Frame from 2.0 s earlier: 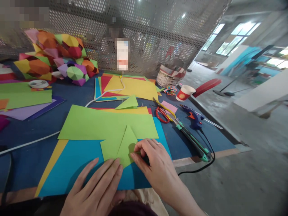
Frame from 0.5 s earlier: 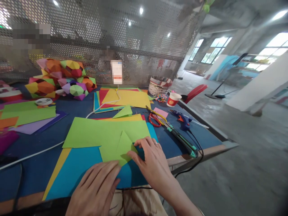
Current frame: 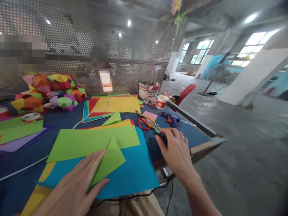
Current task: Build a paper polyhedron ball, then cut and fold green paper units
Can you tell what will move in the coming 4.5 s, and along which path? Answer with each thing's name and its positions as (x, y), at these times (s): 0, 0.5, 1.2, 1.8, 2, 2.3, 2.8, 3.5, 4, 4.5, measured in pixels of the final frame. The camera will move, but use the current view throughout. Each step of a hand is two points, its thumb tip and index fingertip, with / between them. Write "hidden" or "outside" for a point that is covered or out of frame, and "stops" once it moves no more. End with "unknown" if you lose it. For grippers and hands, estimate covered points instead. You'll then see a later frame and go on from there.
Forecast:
black and teal utility knife: (158, 133) (170, 136) (160, 156) (160, 161) (160, 163) (160, 164) (160, 167) (156, 169) (151, 167) (146, 166)
folded green paper triangle: (110, 159) (113, 156) (128, 145) (129, 147) (130, 152) (130, 153) (130, 155) (130, 155) (127, 152) (122, 152)
left hand: (106, 177)/(106, 151) (111, 165)/(116, 142) (128, 150)/(127, 135) (128, 148)/(133, 136) (130, 151)/(141, 142) (132, 155)/(141, 145) (132, 155)/(140, 145) (132, 155)/(141, 145) (129, 152)/(135, 140) (125, 152)/(132, 139)
right hand: (157, 137)/(159, 133) (170, 141)/(169, 134) (165, 162)/(160, 156) (168, 167)/(160, 162) (168, 169)/(160, 162) (173, 171)/(158, 161) (177, 175)/(159, 165) (169, 180)/(155, 169) (162, 178)/(150, 165) (157, 174)/(147, 165)

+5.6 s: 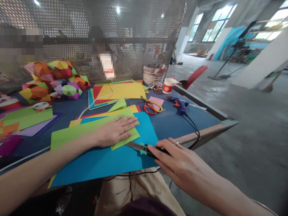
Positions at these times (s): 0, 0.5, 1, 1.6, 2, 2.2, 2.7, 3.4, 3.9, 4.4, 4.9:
black and teal utility knife: (148, 151) (144, 152) (142, 155) (138, 155) (136, 155) (138, 159) (167, 114) (166, 112) stops
folded green paper triangle: (128, 137) (128, 137) (128, 137) (128, 137) (128, 137) (128, 137) (125, 133) (122, 130) (116, 113) (118, 114) (115, 108)
right hand: (160, 158)/(149, 150) (155, 157)/(145, 150) (152, 160)/(142, 153) (148, 160)/(139, 154) (146, 163)/(136, 156) (150, 162)/(139, 153) (169, 117)/(168, 111) (133, 130)/(128, 124) (116, 113)/(121, 111) (115, 105)/(117, 108) (117, 103)/(118, 106)

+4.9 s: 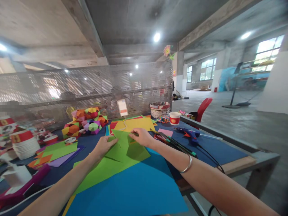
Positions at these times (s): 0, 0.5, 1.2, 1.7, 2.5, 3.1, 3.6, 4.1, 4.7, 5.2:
folded green paper triangle: (127, 140) (128, 140) (128, 128) (132, 135) (134, 137) (133, 135) (130, 136) stops
small green paper offcut: hidden hidden (116, 149) (117, 150) (117, 152) (118, 153) (117, 152) (94, 152) (65, 151) (65, 151)
right hand: (129, 135)/(130, 138) (133, 134)/(131, 138) (134, 128)/(135, 125) (136, 132)/(138, 129) (137, 131)/(138, 129) (142, 125)/(137, 126) (133, 132)/(134, 130) (133, 136)/(134, 133) (131, 154)/(132, 145) (132, 146)/(131, 143)

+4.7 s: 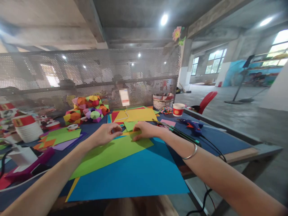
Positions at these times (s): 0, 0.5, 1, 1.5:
long green paper sheet: (112, 152) (115, 152) (118, 136) (108, 136)
left hand: (123, 132)/(121, 132) (124, 142)/(123, 135) (124, 128)/(121, 121) (123, 137)/(132, 134)
right hand: (133, 141)/(134, 133) (134, 134)/(134, 131) (136, 123)/(134, 123) (136, 118)/(134, 120)

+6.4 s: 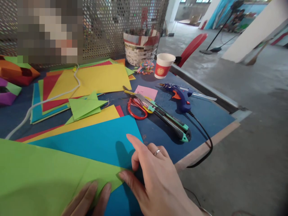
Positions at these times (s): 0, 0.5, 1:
long green paper sheet: (50, 177) (40, 184) (25, 195)
right hand: (124, 168)/(127, 136) (140, 162)/(127, 139) (131, 161)/(124, 143)

